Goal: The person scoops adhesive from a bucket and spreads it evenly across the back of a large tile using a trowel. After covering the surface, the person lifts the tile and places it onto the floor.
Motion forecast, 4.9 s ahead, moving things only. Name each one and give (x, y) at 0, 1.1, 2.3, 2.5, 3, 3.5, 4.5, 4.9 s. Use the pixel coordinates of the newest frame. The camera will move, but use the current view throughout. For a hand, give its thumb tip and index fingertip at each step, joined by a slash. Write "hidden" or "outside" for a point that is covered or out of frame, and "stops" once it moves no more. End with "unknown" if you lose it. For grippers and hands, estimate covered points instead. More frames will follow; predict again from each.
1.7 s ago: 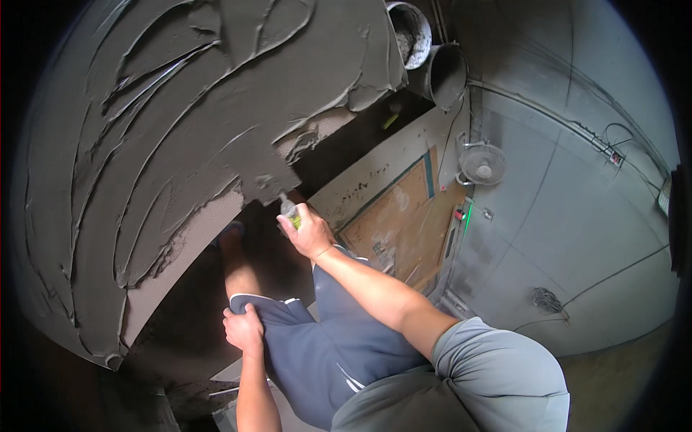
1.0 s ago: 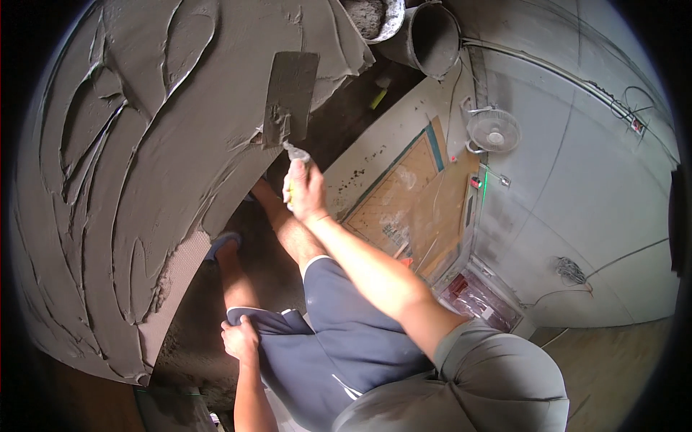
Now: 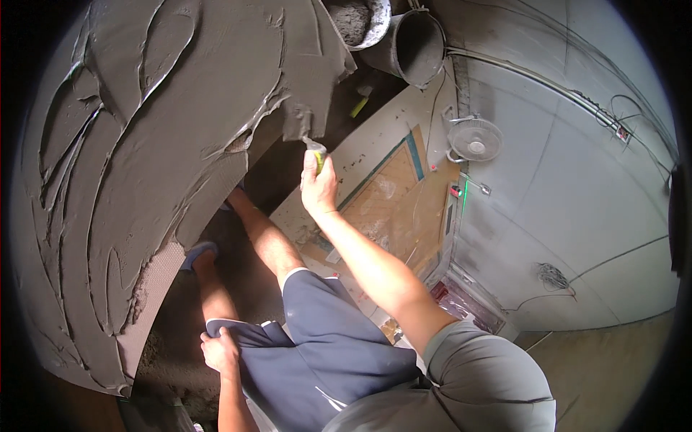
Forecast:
flat trowel with yellow-green handle: (304, 112) (227, 264) (323, 88) (280, 118) (149, 294) (190, 319) (156, 297) (178, 333)
left hand: (222, 328)/(206, 335) (229, 330)/(216, 338) (227, 331)/(215, 337) (226, 330)/(214, 336) (229, 334)/(218, 339) (244, 330)/(232, 335) (250, 327)/(239, 332) (251, 325)/(242, 330)
right hand: (311, 154)/(316, 161) (261, 274)/(275, 256) (332, 124)/(346, 130) (305, 147)/(311, 165) (178, 316)/(193, 300) (217, 324)/(222, 304) (196, 316)/(198, 299) (209, 340)/(208, 323)

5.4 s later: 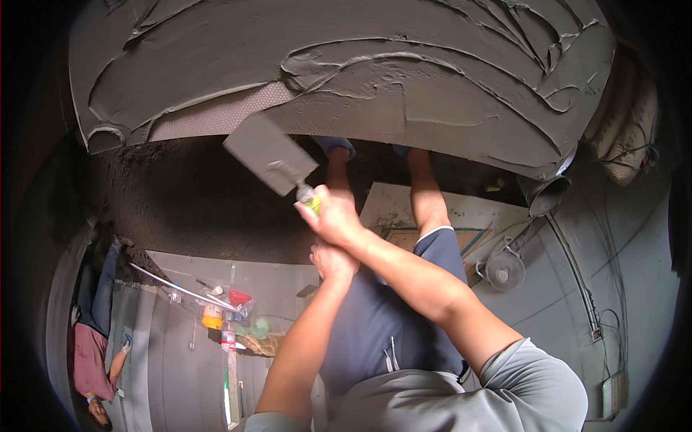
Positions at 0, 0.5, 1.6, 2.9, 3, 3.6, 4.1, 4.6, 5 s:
flat trowel with yellow-green handle: (277, 162) (246, 153) (566, 136) (201, 139) (213, 155) (249, 144) (288, 119) (163, 170) (131, 143)
left hand: (351, 242)/(334, 236) (347, 242)/(329, 233) (353, 223)/(326, 218) (356, 232)/(334, 226) (357, 231)/(335, 226) (360, 232)/(339, 227) stops
right hand: (300, 207)/(319, 199) (273, 200)/(288, 185) (558, 150)/(549, 158) (233, 167)/(259, 147) (243, 185)/(266, 166) (279, 186)/(300, 172) (305, 171)/(317, 166) (187, 198)/(206, 184) (153, 173)/(170, 156)

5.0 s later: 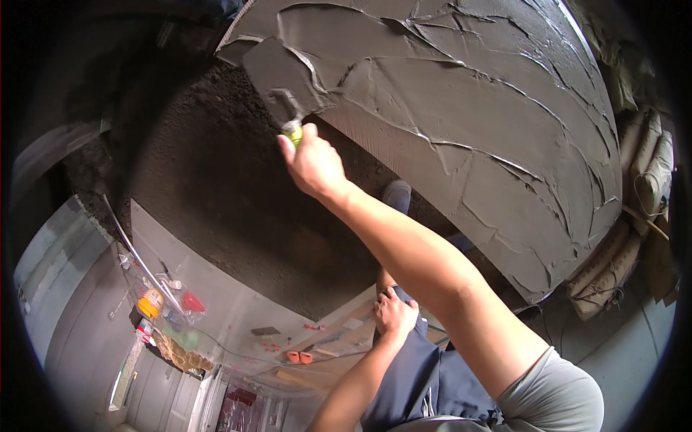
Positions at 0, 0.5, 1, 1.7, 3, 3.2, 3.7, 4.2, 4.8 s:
flat trowel with yellow-green handle: (279, 90) (284, 60) (490, 36) (569, 250) outside outside outside (579, 69) (592, 224)
right hand: (279, 139)/(304, 139) (292, 111)/(312, 102) (481, 66)/(489, 76) (560, 257)/(552, 259) outside/(451, 4) outside/(379, 22) (397, 21)/(410, 28) (575, 78)/(569, 88) (592, 225)/(582, 222)

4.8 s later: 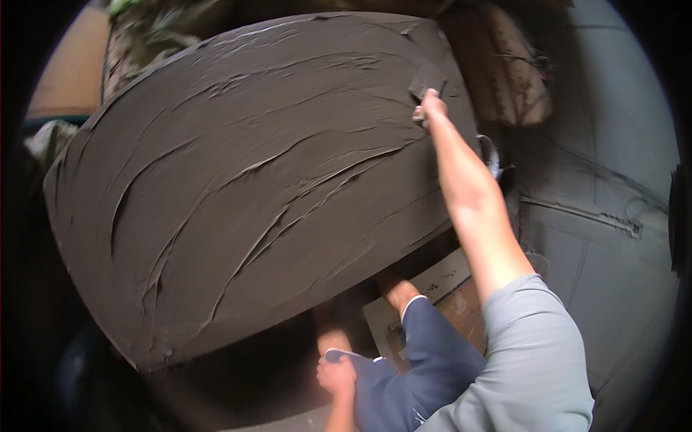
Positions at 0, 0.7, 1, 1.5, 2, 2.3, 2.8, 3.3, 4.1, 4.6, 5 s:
flat trowel with yellow-green handle: (426, 85) (140, 324) (157, 336) (338, 221) (463, 193) (389, 241) (178, 332) (248, 210) (451, 225) (507, 219) (482, 222)
left hand: (341, 358)/(326, 363) (348, 359)/(337, 362) (358, 362)/(347, 363) (339, 362)/(326, 368) (339, 359)/(322, 365) (344, 359)/(325, 366) (355, 367)/(341, 369) (329, 361)/(315, 366) (357, 334)/(333, 344) (415, 289)/(395, 285) (415, 311)/(407, 316)
right hand: (426, 87)/(417, 101) (154, 347)/(164, 335) (182, 371)/(184, 359) (338, 268)/(348, 265) (464, 212)/(467, 220) (400, 265)/(404, 273) (202, 362)/(216, 354) (270, 254)/(285, 245) (478, 248)/(473, 253) (507, 232)/(507, 233) (492, 238)/(491, 231)

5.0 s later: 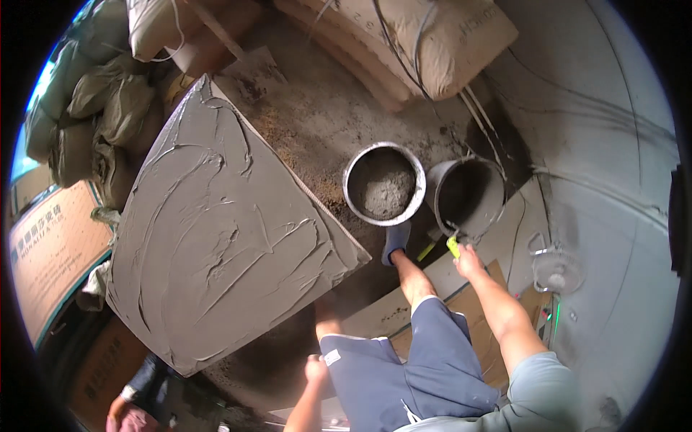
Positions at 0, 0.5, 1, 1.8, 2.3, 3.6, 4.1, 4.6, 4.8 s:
flat trowel with yellow-green handle: (453, 232) (464, 246) stops
large rectangular tile: (216, 238) (216, 238) (216, 238) (216, 238) (232, 244) (167, 179) (157, 158) (147, 136) (144, 139)
left hand: (318, 355)/(315, 356) (374, 333)/(374, 331) (382, 317)/(386, 319) (381, 285)/(395, 261) (377, 279)/(391, 257) (322, 241)/(341, 214) (314, 203)/(326, 176) (272, 188)/(276, 154) (289, 184)/(283, 149)
right hand: (456, 260)/(459, 249) (490, 233)/(496, 230) (470, 164)/(475, 165) (209, 54)/(225, 50) (200, 77)/(224, 69) unknown

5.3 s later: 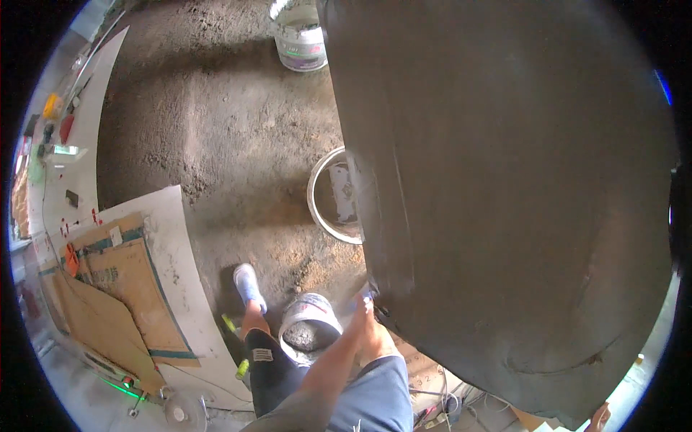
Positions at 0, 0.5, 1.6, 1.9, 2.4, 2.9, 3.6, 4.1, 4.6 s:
large rectangular tile: (508, 200) (523, 303) (402, 248) (425, 226) (401, 221) (336, 218) (192, 222) (184, 201) (220, 161)
left hand: (366, 299)/(377, 296) (316, 344)/(320, 339) outside outside outside outside outside outside (226, 381)/(240, 368)
right hand: (598, 396)/(594, 394) outside outside outside outside (420, 321)/(417, 333) (363, 275)/(370, 278) (358, 274)/(358, 278) (372, 267)/(381, 274)

